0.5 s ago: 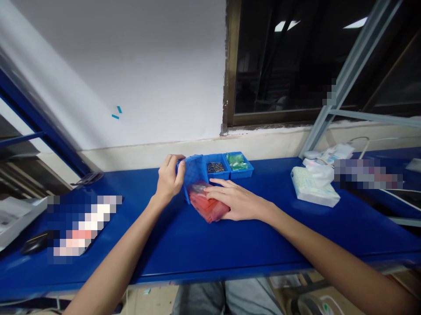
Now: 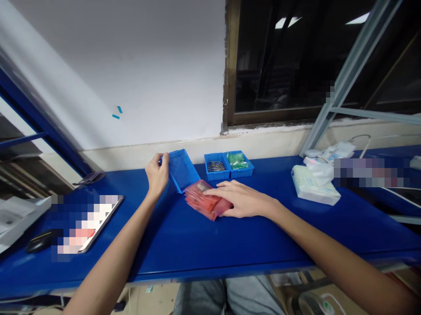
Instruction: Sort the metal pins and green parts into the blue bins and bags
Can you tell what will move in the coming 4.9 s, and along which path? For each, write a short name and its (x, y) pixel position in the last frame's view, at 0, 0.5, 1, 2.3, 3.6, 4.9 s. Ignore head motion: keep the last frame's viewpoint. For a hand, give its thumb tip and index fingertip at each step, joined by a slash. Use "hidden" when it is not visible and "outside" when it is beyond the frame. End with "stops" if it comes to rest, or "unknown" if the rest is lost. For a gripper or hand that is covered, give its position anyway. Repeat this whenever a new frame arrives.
blue plastic bin: (182, 170) (185, 168) (189, 167) (194, 167) stops
bunch of red plastic bags: (207, 200) (214, 202) (217, 204) (220, 206) (218, 205) (215, 201)
right hand: (221, 214)/(206, 196) (227, 219)/(214, 194) (221, 196)/(210, 187) (237, 202)/(230, 194) (226, 189)/(229, 195) (239, 215)/(225, 191)

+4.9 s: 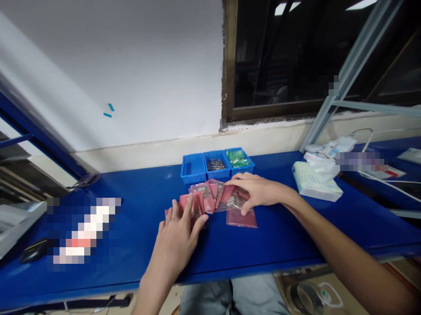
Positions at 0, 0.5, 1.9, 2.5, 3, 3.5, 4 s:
bunch of red plastic bags: (216, 201) (219, 203) (219, 204) (219, 208) (218, 215) stops
left hand: (201, 215)/(192, 195) (198, 213)/(201, 197) (212, 216)/(205, 201) (221, 216)/(213, 208) (223, 188)/(226, 185) (230, 196)/(231, 193) (226, 194)/(231, 195)
right hand: (241, 215)/(226, 190) (240, 217)/(234, 188) (229, 202)/(222, 192) (230, 208)/(225, 203) (253, 197)/(248, 188) (250, 183)/(241, 177) (240, 187)/(239, 183)

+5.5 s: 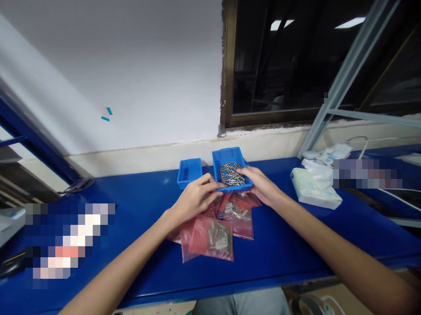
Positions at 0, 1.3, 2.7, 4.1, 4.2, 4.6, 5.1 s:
blue plastic bin: (231, 170) (219, 181) (219, 176) (210, 170) (210, 171) (213, 170) (213, 170)
pile of metal pins: (232, 175) (220, 195) (221, 208) (218, 211) stops
left hand: (220, 192)/(224, 183) (222, 220)/(220, 192) (220, 206)/(218, 190) (201, 183)/(202, 172) (201, 183)/(204, 175) (202, 179)/(205, 178) (203, 179)/(207, 178)
right hand: (234, 168)/(231, 169) (225, 191)/(230, 165) (235, 189)/(228, 162) (220, 164)/(217, 160) (220, 165)/(218, 164) (248, 166)/(248, 167) (247, 167)/(245, 170)

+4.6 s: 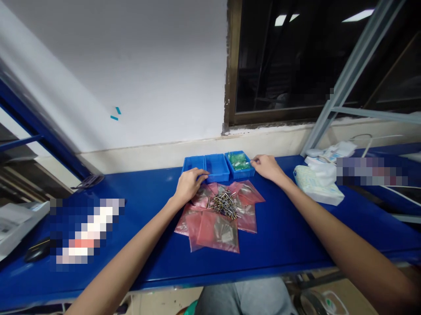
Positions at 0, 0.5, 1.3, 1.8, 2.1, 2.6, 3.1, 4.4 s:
blue plastic bin: (240, 164) (238, 166) (238, 165) (236, 163) (234, 161) (231, 175) (233, 177) (239, 175)
bunch of bagged green parts: (239, 161) (238, 162) (237, 161) (235, 161) (233, 160) (228, 174) (228, 175) (232, 174)
left hand: (207, 175)/(210, 174) (208, 175)/(212, 175) (209, 176)/(212, 174) (209, 177)/(213, 173) (216, 175)/(215, 157) (225, 184)/(223, 178) (225, 185)/(224, 181) (217, 178)/(216, 164)

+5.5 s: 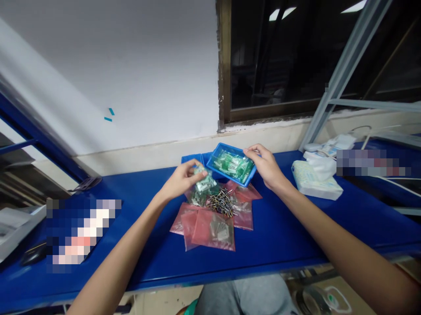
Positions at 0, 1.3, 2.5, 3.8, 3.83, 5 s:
blue plastic bin: (232, 164) (230, 170) (238, 161) (227, 175) (227, 174) (229, 163)
bunch of bagged green parts: (230, 166) (229, 172) (237, 164) (225, 181) (225, 181) (216, 184)
left hand: (208, 173)/(204, 172) (211, 176)/(215, 172) (219, 182)/(208, 188) (219, 187)/(221, 176) (219, 185)/(220, 178) (207, 180)/(205, 173)
right hand: (244, 150)/(246, 154) (240, 153)/(241, 156) (248, 148)/(249, 151) (233, 163)/(233, 160) (233, 163)/(233, 160) (236, 161)/(235, 155)

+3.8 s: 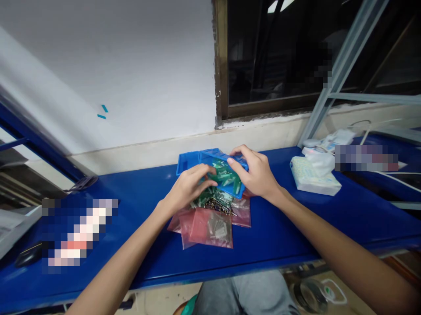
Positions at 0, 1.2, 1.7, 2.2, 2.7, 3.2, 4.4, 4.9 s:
blue plastic bin: (224, 171) (226, 160) (221, 158) (218, 156) (223, 157) (220, 156) (242, 155) (234, 158)
bunch of bagged green parts: (223, 179) (214, 182) (220, 182) (219, 183) (213, 190) (210, 191) (216, 194) (220, 201)
left hand: (216, 183)/(217, 176) (204, 178)/(202, 170) (222, 184)/(227, 168) (217, 180)/(222, 172) (205, 168)/(210, 166) (207, 171)/(196, 183) (249, 224)/(256, 209) (200, 171)/(207, 169)
right hand: (230, 160)/(230, 157) (233, 158)/(233, 152) (230, 164)/(229, 154) (226, 168)/(227, 156) (231, 161)/(231, 152) (229, 164)/(230, 152) (251, 151)/(251, 148) (241, 157)/(241, 152)

